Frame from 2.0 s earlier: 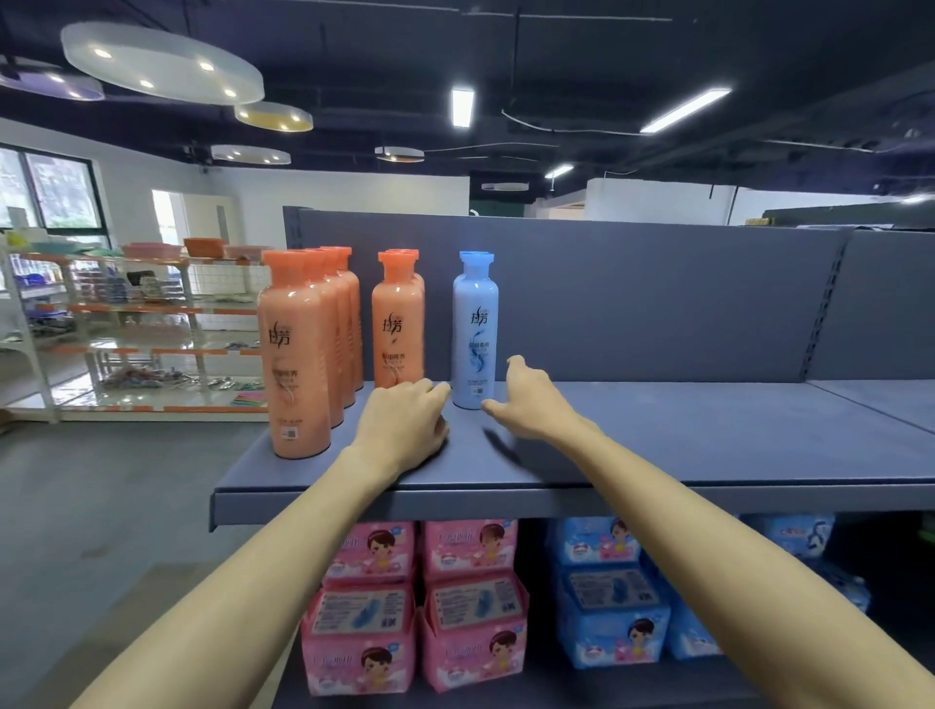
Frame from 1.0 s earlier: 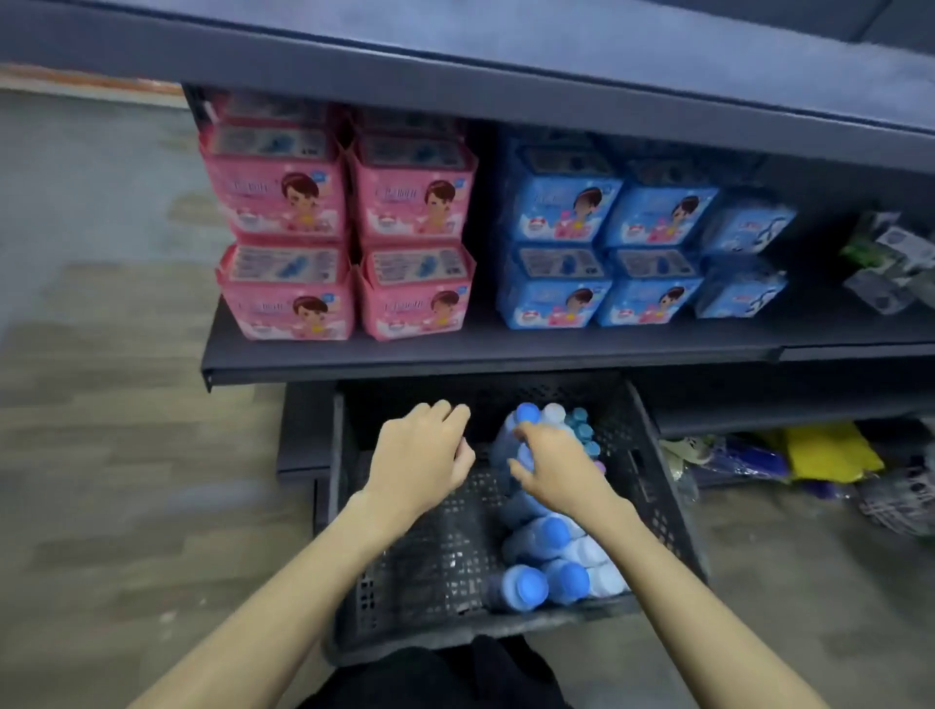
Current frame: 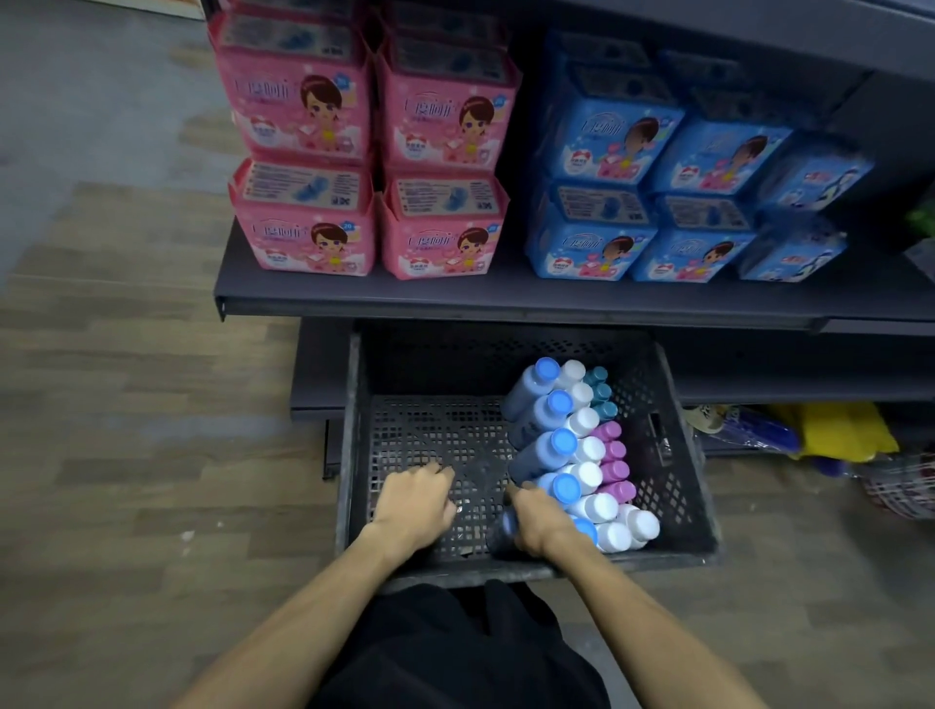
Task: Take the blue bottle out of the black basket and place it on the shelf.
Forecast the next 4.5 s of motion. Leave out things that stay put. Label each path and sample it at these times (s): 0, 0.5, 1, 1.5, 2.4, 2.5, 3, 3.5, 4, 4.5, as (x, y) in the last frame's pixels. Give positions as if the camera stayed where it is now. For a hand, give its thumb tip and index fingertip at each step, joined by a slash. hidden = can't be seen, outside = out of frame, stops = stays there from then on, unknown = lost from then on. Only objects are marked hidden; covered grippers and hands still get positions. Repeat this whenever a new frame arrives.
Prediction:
light blue shampoo bottle: (504, 529) (506, 519) (500, 467) (535, 299) hidden hidden outside outside outside outside
left hand: (450, 492)/(445, 478) (442, 500)/(436, 488) (440, 456)/(433, 443) (477, 280)/(463, 272) outside outside outside outside outside outside
right hand: (515, 517)/(512, 500) (525, 512)/(513, 482) (512, 469)/(521, 439) (525, 297)/(542, 244) unknown

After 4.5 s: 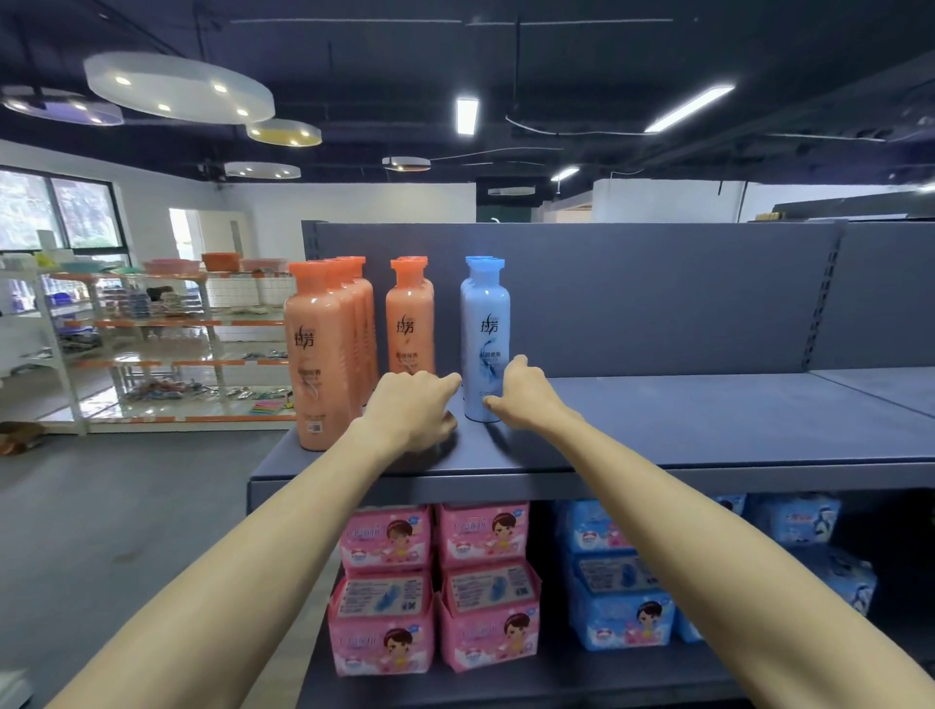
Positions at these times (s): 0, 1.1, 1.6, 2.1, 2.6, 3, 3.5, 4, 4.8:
light blue shampoo bottle: (485, 342) (513, 339) stops
light blue shampoo bottle: outside outside outside outside outside outside outside (630, 570) (610, 414)
left hand: (450, 407)/(446, 388) (566, 538)/(551, 525) outside outside outside outside (560, 705)/(548, 704) (588, 582)/(570, 582) (564, 381)/(542, 384)
right hand: (488, 398)/(511, 383) (617, 535)/(619, 499) outside outside outside outside outside/(638, 691) (628, 568)/(635, 536) (593, 369)/(616, 370)

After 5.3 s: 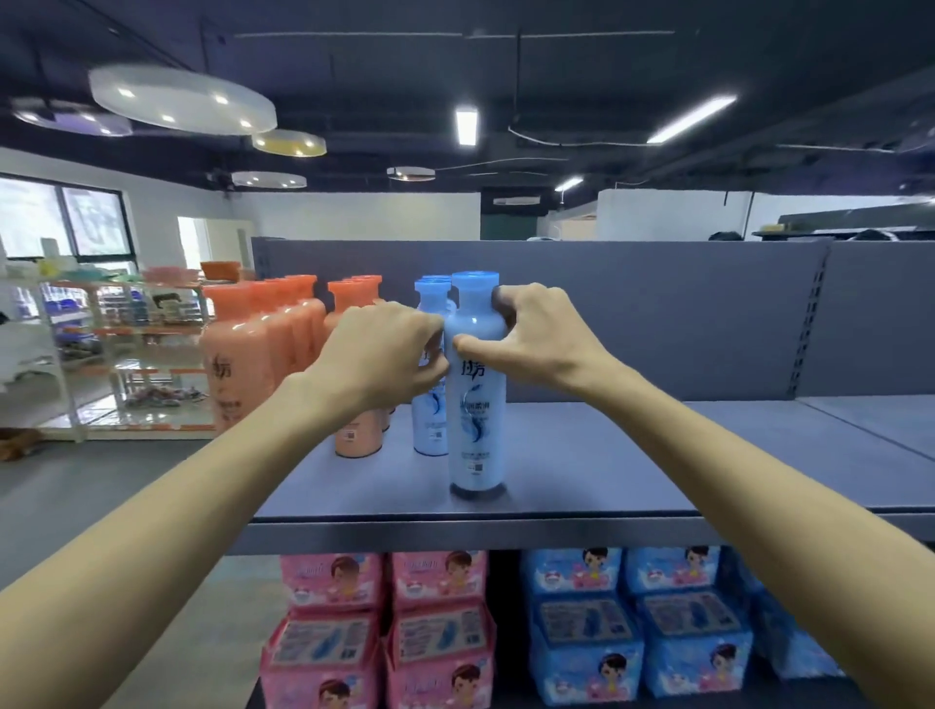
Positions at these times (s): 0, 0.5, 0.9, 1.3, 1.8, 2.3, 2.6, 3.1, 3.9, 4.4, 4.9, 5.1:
light blue shampoo bottle: (476, 386) (446, 390) (431, 386) stops
left hand: (441, 350)/(426, 351) (388, 393)/(371, 390) (385, 394)/(368, 391) (390, 408)/(370, 408) (389, 434)/(380, 431) (435, 490)/(420, 481) (507, 598)/(483, 587) outside outside outside outside outside
right hand: (462, 339)/(485, 342) (436, 407)/(460, 321) (420, 435)/(450, 391) (421, 433)/(450, 396) (428, 433)/(452, 394) (473, 499)/(489, 439) (541, 613)/(543, 563) outside outside outside outside outside

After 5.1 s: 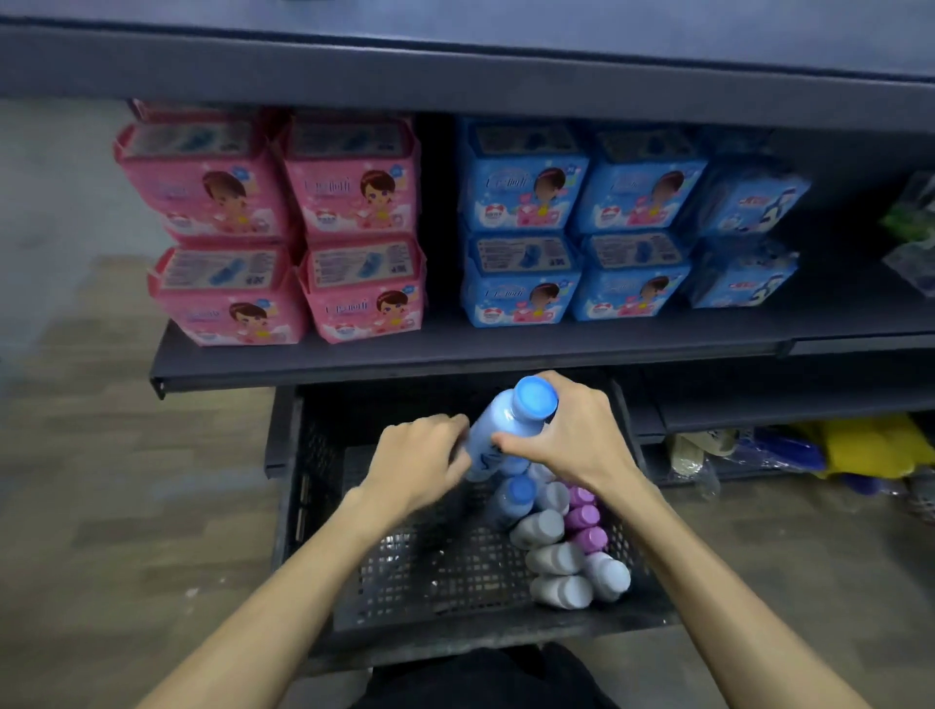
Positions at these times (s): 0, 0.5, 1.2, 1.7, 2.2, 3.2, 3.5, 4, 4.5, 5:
light blue shampoo bottle: (505, 428) (526, 235) outside outside outside outside outside outside stops
left hand: (468, 448)/(459, 441) (474, 284)/(446, 281) outside outside outside outside outside outside outside outside
right hand: (499, 436)/(524, 399) (489, 251)/(545, 207) unknown

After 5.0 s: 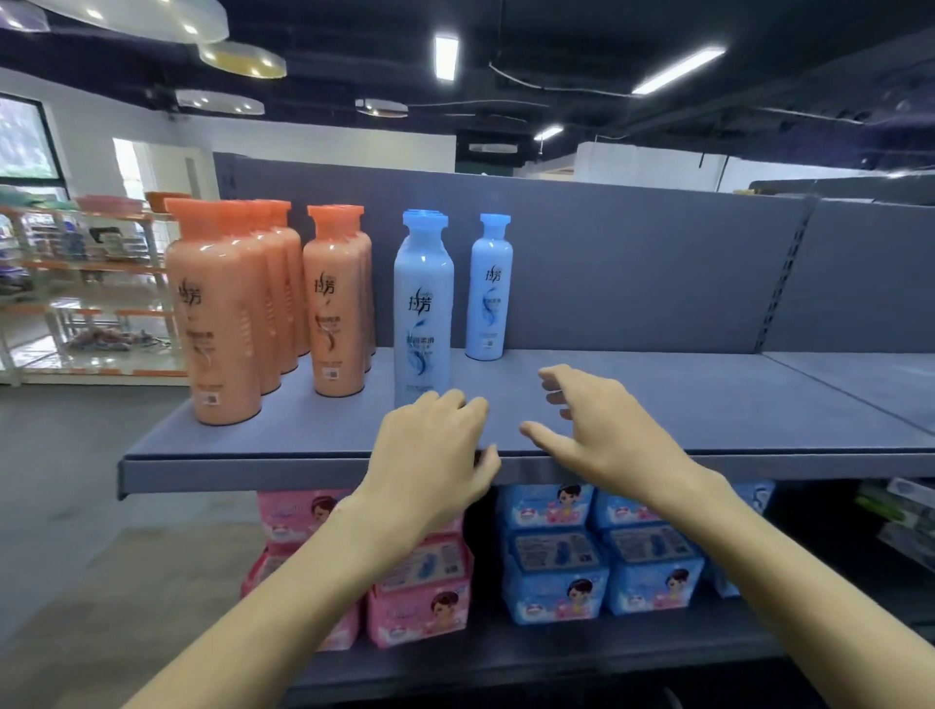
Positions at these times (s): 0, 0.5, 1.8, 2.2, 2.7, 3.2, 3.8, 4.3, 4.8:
light blue shampoo bottle: hidden outside outside outside (595, 672) (645, 461) (591, 336) (564, 330) (519, 304)
left hand: (501, 435)/(476, 423) (537, 603)/(512, 577) outside outside (531, 669)/(526, 653) (540, 442)/(534, 446) (527, 339)/(522, 329) (502, 370)/(507, 368) (480, 362)/(481, 344)
right hand: (522, 423)/(540, 374) (557, 592)/(562, 539) outside outside (581, 670)/(596, 623) (598, 404)/(609, 385) (565, 293)/(572, 277) (546, 399)/(559, 363) (502, 362)/(524, 343)

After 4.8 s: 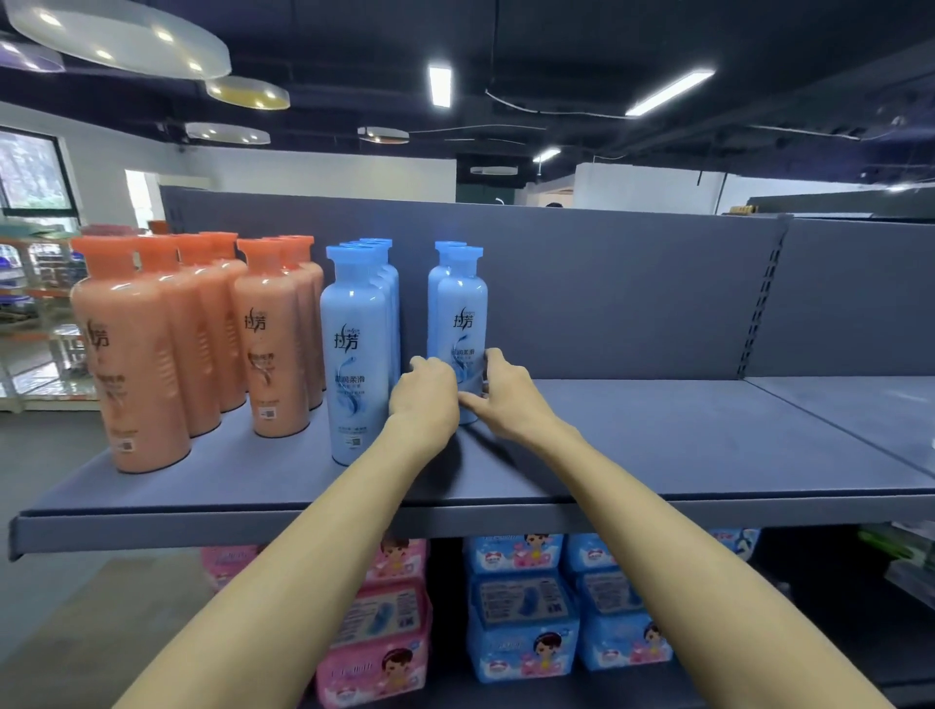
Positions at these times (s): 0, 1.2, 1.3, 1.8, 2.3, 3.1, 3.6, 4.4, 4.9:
light blue shampoo bottle: outside outside outside outside outside outside outside outside (539, 663)
left hand: (429, 397)/(431, 378) (428, 391)/(433, 372) (429, 400)/(435, 379) (435, 425)/(430, 419) (491, 576)/(483, 550) outside outside outside (484, 675)/(472, 655)
right hand: (453, 397)/(478, 375) (449, 389)/(468, 365) (449, 397)/(470, 375) (486, 430)/(496, 385) (532, 589)/(533, 541) outside outside outside (530, 661)/(556, 611)

